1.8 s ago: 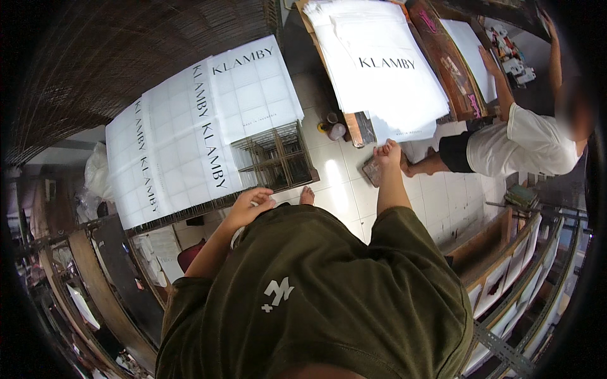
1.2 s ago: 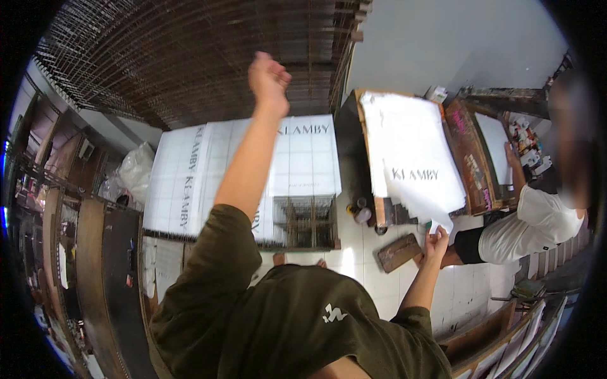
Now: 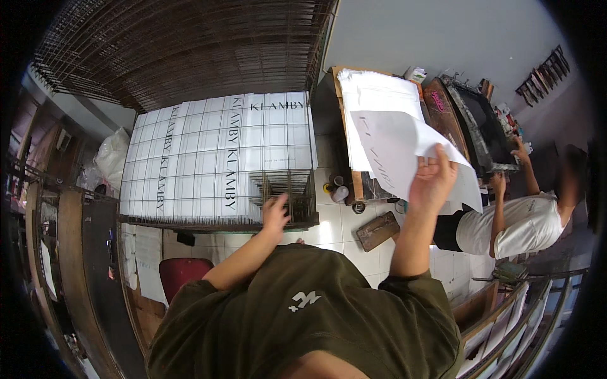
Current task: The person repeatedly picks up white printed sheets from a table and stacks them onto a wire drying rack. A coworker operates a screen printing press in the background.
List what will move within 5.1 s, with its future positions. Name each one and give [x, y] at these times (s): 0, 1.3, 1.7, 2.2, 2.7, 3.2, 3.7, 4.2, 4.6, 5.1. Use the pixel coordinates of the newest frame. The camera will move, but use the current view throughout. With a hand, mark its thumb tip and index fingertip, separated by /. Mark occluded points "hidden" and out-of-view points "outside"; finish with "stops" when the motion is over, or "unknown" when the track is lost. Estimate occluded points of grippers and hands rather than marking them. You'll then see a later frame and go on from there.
white KLAMBY printed sheet: [408, 156] [141, 219] [121, 204] [135, 132] [154, 136] [156, 130] stops
white KLAMBY printed sheet: hidden hidden hidden hidden hidden hidden [396, 153] [394, 169] [382, 197] [305, 118]
left hand: [285, 195]/[281, 196] [79, 242]/[79, 239] [142, 285]/[141, 287] [198, 318]/[200, 321] [187, 312]/[189, 314] [183, 300]/[183, 300] [188, 256]/[187, 255] [276, 205]/[274, 197] [372, 170]/[372, 168] [230, 66]/[259, 65]
right hand: [440, 148]/[446, 143] [182, 166]/[173, 153] [105, 171]/[97, 173] [164, 133]/[165, 122] [190, 131]/[193, 121] [191, 143]/[194, 133] [396, 205]/[387, 207] [378, 199]/[377, 198] [359, 186]/[366, 179] [354, 135]/[336, 131]

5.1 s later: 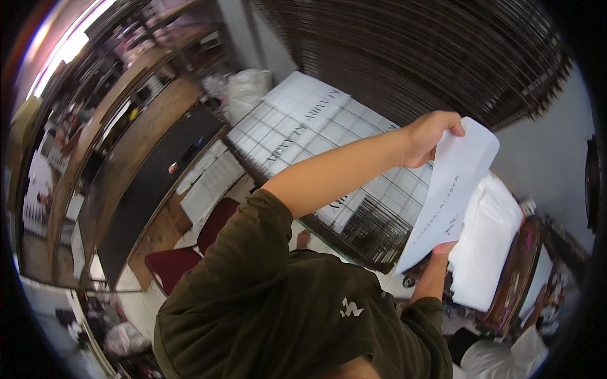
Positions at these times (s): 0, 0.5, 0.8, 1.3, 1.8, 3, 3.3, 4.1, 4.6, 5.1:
white KLAMBY printed sheet: [450, 189] [340, 150] [327, 168] [355, 126] [363, 133] [364, 127] stops
left hand: [460, 128]/[472, 140] [295, 98]/[304, 95] [300, 128]/[299, 123] [314, 96]/[308, 82] [222, 246]/[216, 242] [293, 223]/[291, 219] [297, 232]/[297, 224] stops
right hand: [463, 226]/[453, 212] [406, 183]/[404, 175] [384, 203]/[387, 183] [389, 163]/[395, 153] [390, 162]/[395, 151] [430, 287]/[440, 285] [406, 294]/[421, 290] [411, 283]/[429, 274] unknown

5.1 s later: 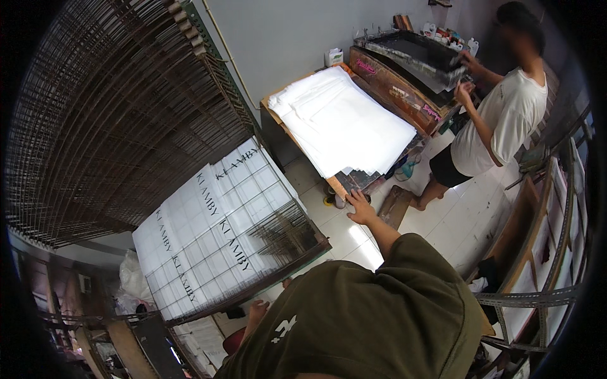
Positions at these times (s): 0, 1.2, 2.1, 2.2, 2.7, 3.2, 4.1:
white KLAMBY printed sheet: hidden [358, 123] [296, 192] [261, 197] [171, 242] [180, 320] [167, 291]
left hand: [268, 303]/[262, 302] [260, 302]/[258, 298] [269, 154]/[276, 156] [226, 151]/[234, 156] [103, 233]/[104, 240] [156, 356]/[156, 355] [248, 359]/[242, 360]
right hand: [349, 216]/[347, 195] [380, 147]/[378, 149] [320, 234]/[318, 225] [333, 218]/[332, 211] [236, 172]/[225, 181] [189, 280]/[170, 274] [183, 275]/[177, 264]

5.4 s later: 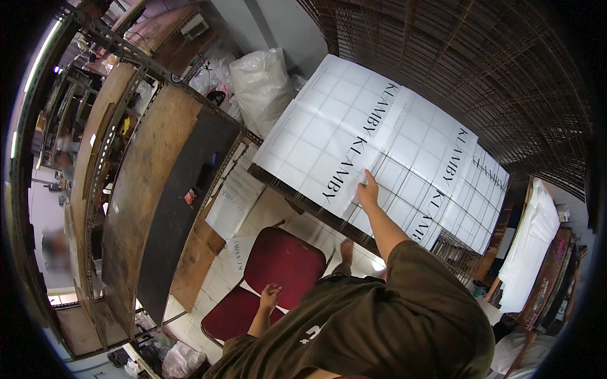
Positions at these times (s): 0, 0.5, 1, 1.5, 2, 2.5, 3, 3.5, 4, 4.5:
white KLAMBY printed sheet: hidden hidden hidden [567, 293] [567, 293] [531, 286] [523, 323] [526, 277] [440, 261] [395, 228]
left hand: [280, 288]/[276, 285] [279, 286]/[274, 283] [288, 280]/[283, 277] [333, 257]/[329, 250] [346, 251]/[339, 243] [468, 279]/[466, 269] [536, 296]/[536, 295] [572, 286]/[573, 279] [390, 193]/[387, 190] [354, 168]/[351, 169]
right hand: [361, 184]/[366, 170] [360, 184]/[366, 169] [398, 202]/[405, 192] [484, 289]/[487, 288] [516, 319]/[511, 303] [512, 287]/[511, 281] [500, 301]/[504, 295] [524, 273]/[513, 260] [477, 257]/[475, 253] [434, 259]/[437, 253]

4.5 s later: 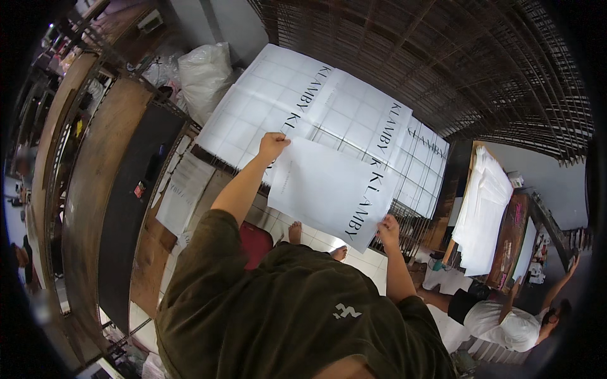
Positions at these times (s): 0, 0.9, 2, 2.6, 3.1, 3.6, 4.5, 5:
white KLAMBY printed sheet: [330, 189] [340, 174] [334, 176] [334, 174] [337, 177] [335, 169] stops
white KLAMBY printed sheet: hidden hidden hidden hidden hidden [532, 243] [497, 246] [491, 265]
left hand: [288, 142]/[286, 143] [251, 188]/[247, 176] [229, 232]/[226, 230] [230, 233]/[226, 230] [229, 237]/[225, 234] [239, 231]/[236, 228] [364, 220]/[362, 214] [451, 258]/[444, 256]
right hand: [379, 224]/[380, 219] [381, 205]/[383, 198] [378, 205]/[383, 197] [379, 203]/[384, 195] [378, 201]/[383, 193] [390, 210]/[398, 206] [458, 257]/[456, 259] [448, 269]/[442, 262]

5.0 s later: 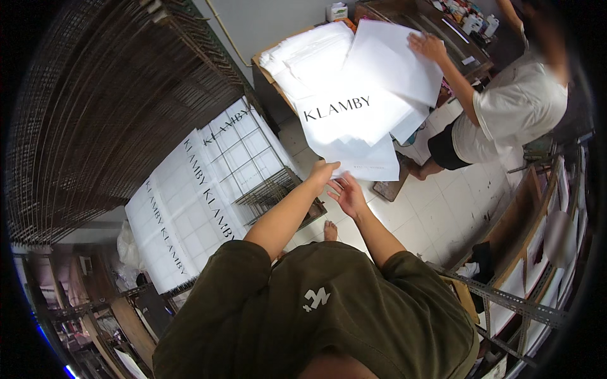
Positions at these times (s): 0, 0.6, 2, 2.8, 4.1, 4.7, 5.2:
white KLAMBY printed sheet: [346, 131] [292, 165] [233, 148] stops
metal wire rack shelf: hidden hidden [140, 118] [140, 118] [109, 102] [193, 206] [202, 200]
left hand: [339, 164]/[339, 166] [250, 165]/[254, 154] [233, 188]/[227, 184] [231, 190]/[225, 185] [70, 126]/[85, 112] [191, 250]/[196, 240] [249, 241]/[253, 244]
right hand: [350, 174]/[341, 175] [381, 126]/[374, 119] [291, 156]/[292, 156] [289, 155]/[289, 154] [354, 226]/[358, 219] [378, 216]/[383, 210] [417, 127]/[409, 132]

